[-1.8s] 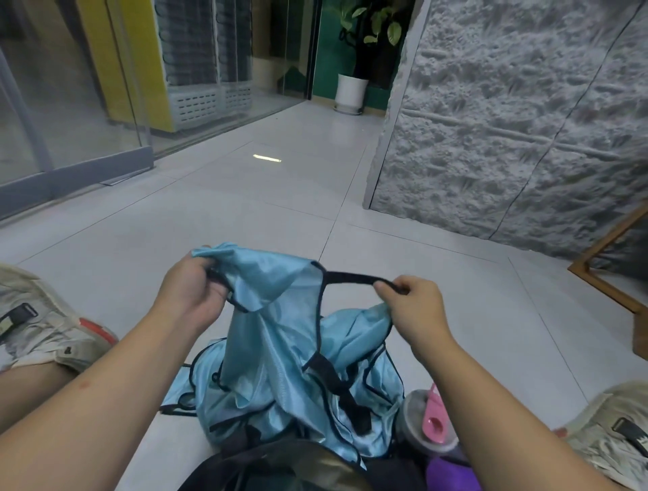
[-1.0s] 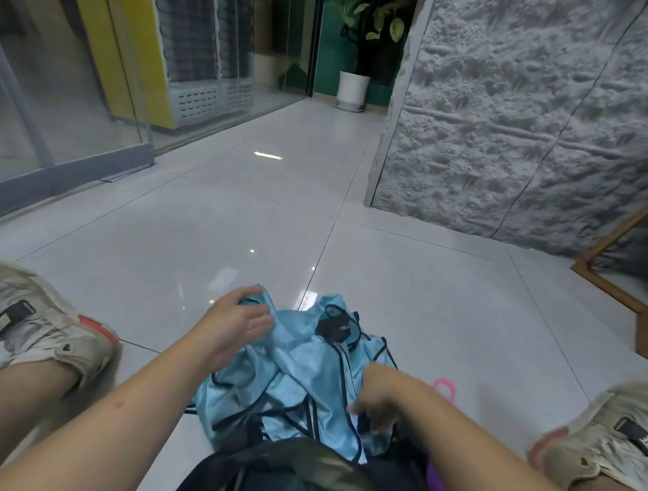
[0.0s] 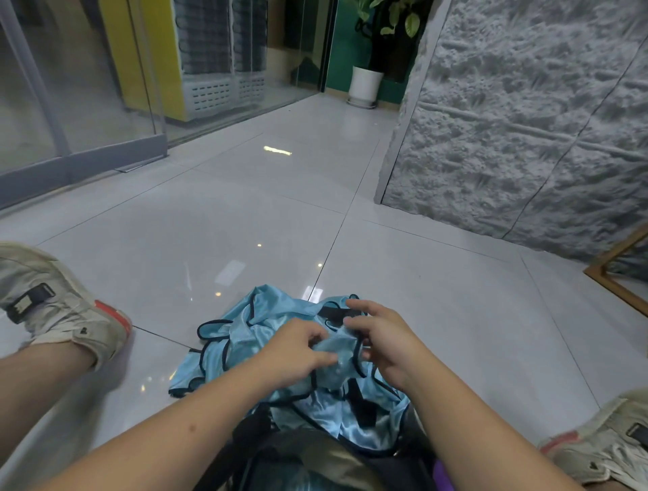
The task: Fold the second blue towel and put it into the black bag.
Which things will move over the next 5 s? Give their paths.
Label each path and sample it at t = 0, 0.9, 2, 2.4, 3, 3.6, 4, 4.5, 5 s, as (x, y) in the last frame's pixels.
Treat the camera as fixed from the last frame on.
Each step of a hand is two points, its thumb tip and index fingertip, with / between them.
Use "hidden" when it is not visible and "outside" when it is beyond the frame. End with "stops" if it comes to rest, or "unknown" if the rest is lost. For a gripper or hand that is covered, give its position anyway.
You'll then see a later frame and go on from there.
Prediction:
light blue vest with black trim: (324, 364) (303, 349) (302, 342) (325, 328) (365, 212) (365, 246) (360, 258) (350, 265) (361, 253)
left hand: (339, 359)/(329, 356) (268, 403)/(249, 371) (263, 238)/(241, 272) (275, 261)/(278, 220) (313, 3)/(272, 23) (254, 80)/(252, 110) (347, 132)/(327, 144) (373, 114)/(377, 145) (357, 125)/(357, 142)
right hand: (344, 326)/(343, 307) (366, 298)/(366, 293) (391, 243)/(393, 255) (416, 177)/(418, 193) outside/(504, 60) (527, 107)/(549, 130) (415, 132)/(422, 160) (372, 116)/(405, 144) (413, 131)/(401, 135)

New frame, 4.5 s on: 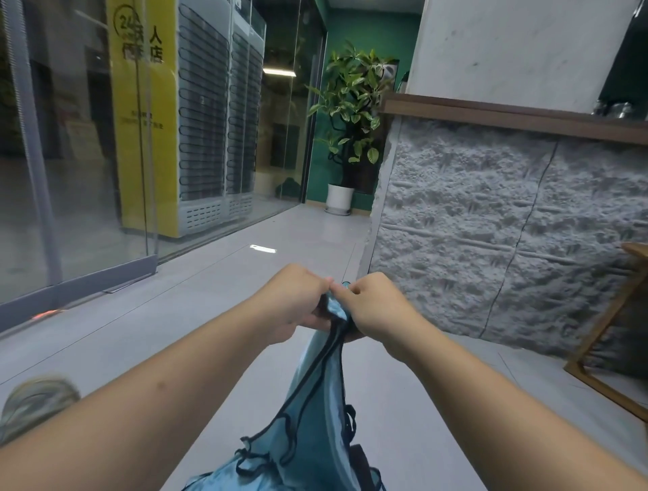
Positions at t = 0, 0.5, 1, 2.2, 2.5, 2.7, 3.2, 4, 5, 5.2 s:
light blue vest with black trim: (316, 420) (324, 409) (333, 409) (325, 372) (309, 385) (311, 390) (316, 392) (332, 388) (321, 406) (314, 402)
left hand: (329, 281)/(335, 302) (318, 287)/(318, 302) (313, 387)/(310, 363) (311, 314)/(322, 307) (316, 313)/(325, 328) (309, 289)/(325, 311) (284, 254)/(306, 273) (297, 335)/(308, 320) (291, 340)/(298, 332) (295, 331)/(284, 334)
right hand: (328, 284)/(354, 308) (360, 295)/(351, 300) (368, 287)/(361, 296) (408, 220)/(413, 228) (387, 272)/(389, 271) (377, 294)/(372, 302) (380, 304)/(327, 341) (355, 325)/(344, 322) (362, 370)/(355, 350) (371, 346)/(361, 345)

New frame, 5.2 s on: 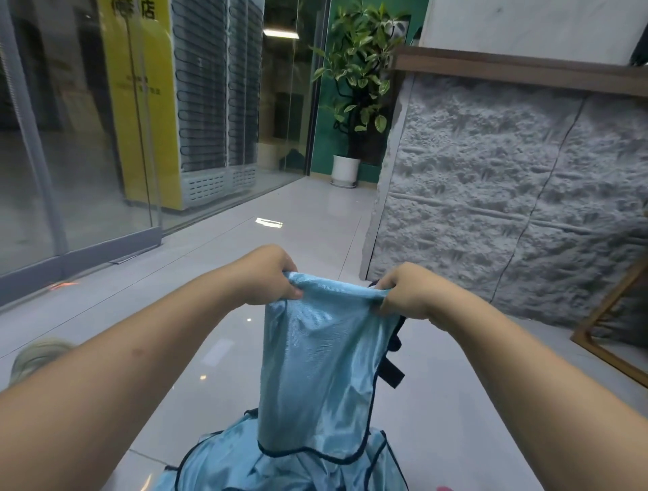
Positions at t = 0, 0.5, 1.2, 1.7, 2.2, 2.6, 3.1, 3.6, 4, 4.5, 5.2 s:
light blue vest with black trim: (322, 364) (324, 367) (349, 361) (319, 358) (326, 354) (333, 365) (323, 348) (322, 353) (304, 427) outside outside
left hand: (302, 294)/(290, 297) (292, 266)/(300, 280) (320, 323)/(332, 314) (304, 287)/(322, 294) (287, 300)/(291, 305) (291, 356)/(305, 339) (296, 318)/(286, 323) (291, 307)/(295, 310) (274, 412)/(287, 402) outside/(274, 481) outside
right hand: (380, 310)/(370, 309) (381, 296)/(372, 286) (384, 302)/(374, 299) (369, 311)/(348, 306) (368, 308)/(383, 283) (360, 328)/(358, 307) (376, 328)/(369, 329) (368, 318)/(357, 317) (349, 392)/(343, 393) outside outside

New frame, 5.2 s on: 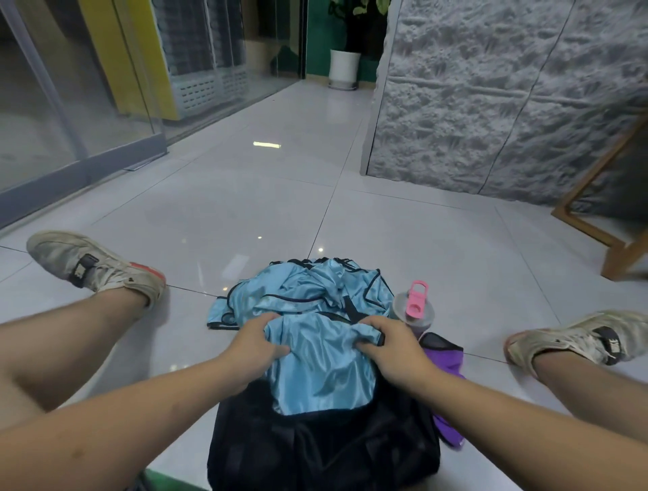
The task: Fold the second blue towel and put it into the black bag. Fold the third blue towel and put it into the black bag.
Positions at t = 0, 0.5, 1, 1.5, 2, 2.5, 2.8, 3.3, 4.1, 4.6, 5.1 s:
light blue vest with black trim: (322, 364) (328, 397) (323, 388) (315, 407) (312, 351) stops
light blue vest with black trim: (309, 289) (309, 289) (309, 289) (309, 289) (309, 289) (304, 291) (303, 287) (308, 252) (327, 250) (319, 292) (316, 295)
left hand: (289, 350)/(287, 323) (305, 388)/(318, 363) (285, 369)/(291, 350) (283, 412)/(317, 371) (323, 335)/(321, 337) (279, 307)/(285, 294) (270, 269)/(274, 264) (265, 237)/(260, 238) (299, 258)/(305, 258) (295, 259)/(289, 267) (280, 273)/(271, 250)
right hand: (355, 347)/(352, 338) (354, 376)/(350, 376) (354, 366)/(357, 369) (336, 422)/(324, 366) (326, 333)/(323, 330) (318, 293)/(317, 264) (341, 272)/(329, 273) (347, 211)/(343, 204) (384, 203)/(374, 191) (365, 288)/(366, 286) (347, 285)/(342, 281)

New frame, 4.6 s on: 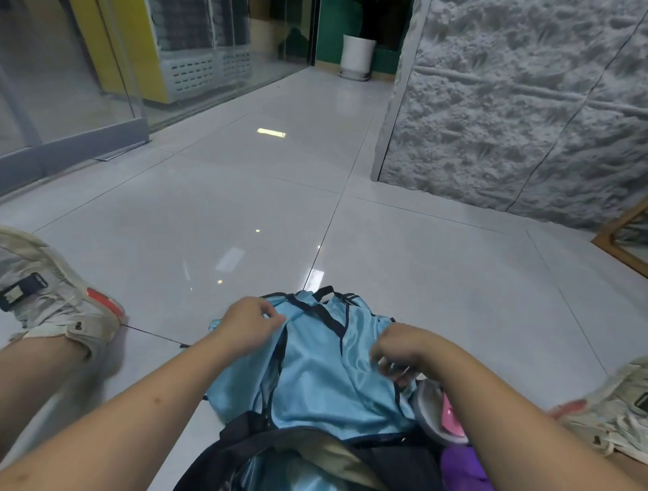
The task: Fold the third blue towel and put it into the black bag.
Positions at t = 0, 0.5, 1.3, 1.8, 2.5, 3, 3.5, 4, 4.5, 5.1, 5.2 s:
light blue vest with black trim: (314, 364) (309, 363) (320, 346) (308, 358) (333, 352) (336, 347) (334, 331) (326, 358) (336, 362) stops
left hand: (282, 314)/(274, 323) (263, 325)/(253, 290) (311, 342)/(302, 337) (348, 394)/(350, 392) (321, 353)/(316, 343) (303, 371)/(291, 351) (304, 291)/(293, 304) (315, 302)/(306, 323) (304, 326)/(281, 335) (271, 318)/(300, 277) (267, 327)/(292, 314)
right hand: (379, 362)/(380, 359) (353, 354)/(346, 349) (272, 420)/(264, 415) (328, 334)/(338, 329) (373, 309)/(356, 290) (401, 279)/(400, 261) (396, 254)/(392, 243) (410, 267)/(399, 253) (405, 278)/(400, 260) (398, 269)/(397, 257) (398, 268)/(400, 262)

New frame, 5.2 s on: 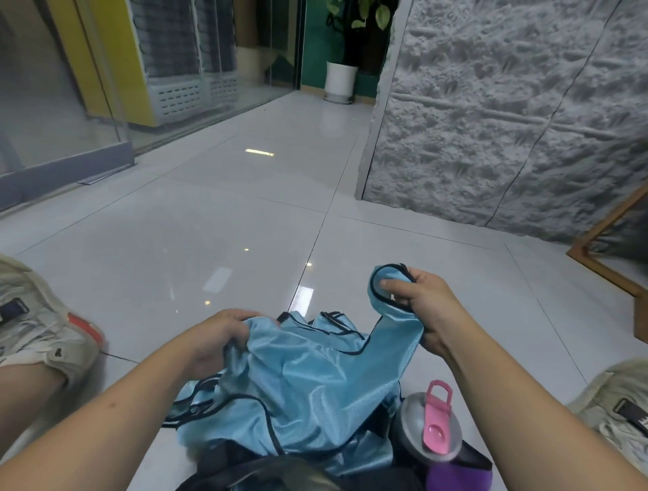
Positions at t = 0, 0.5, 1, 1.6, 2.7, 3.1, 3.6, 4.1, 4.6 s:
light blue vest with black trim: (314, 383) (315, 391) (309, 385) (318, 380) (307, 338) (306, 348) (302, 327) (309, 224) (298, 234)
left hand: (247, 350)/(273, 336) (261, 382)/(277, 352) (283, 325)/(277, 340) (275, 391)/(254, 394) (271, 274)/(285, 287) (258, 253)/(251, 235) (262, 204)/(254, 174) (194, 54)/outside outside
right hand: (376, 287)/(378, 281) (384, 287)/(389, 293) (385, 274)/(380, 264) (395, 241)/(400, 267) (405, 207)/(382, 219) (410, 234)/(384, 214) (388, 217)/(366, 187) outside (502, 3)/outside

